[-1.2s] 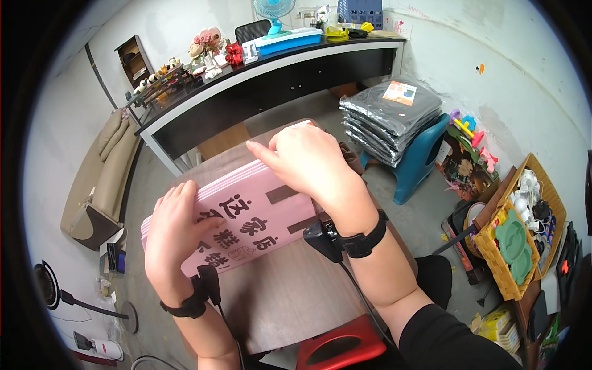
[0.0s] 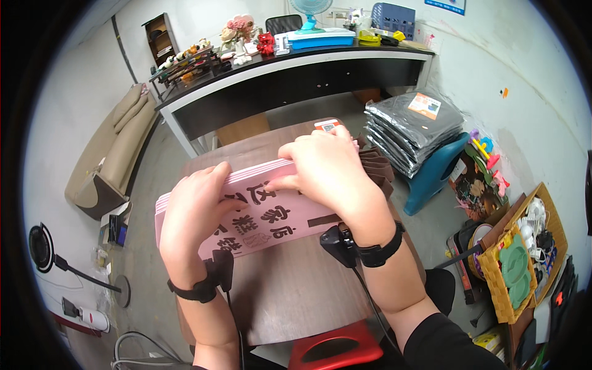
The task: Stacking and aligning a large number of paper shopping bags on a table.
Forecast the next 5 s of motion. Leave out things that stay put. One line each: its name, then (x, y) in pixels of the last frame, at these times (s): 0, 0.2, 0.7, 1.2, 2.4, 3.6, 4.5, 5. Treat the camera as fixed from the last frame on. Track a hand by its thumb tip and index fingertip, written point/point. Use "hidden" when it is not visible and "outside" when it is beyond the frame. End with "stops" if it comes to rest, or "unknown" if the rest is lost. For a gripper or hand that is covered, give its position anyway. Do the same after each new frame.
left hand: (232, 204)/(214, 187) (230, 208)/(214, 191) (237, 207)/(221, 190) (216, 225)/(209, 187) (235, 216)/(230, 170) (236, 216)/(220, 195) (235, 220)/(219, 203) (238, 223)/(223, 204)

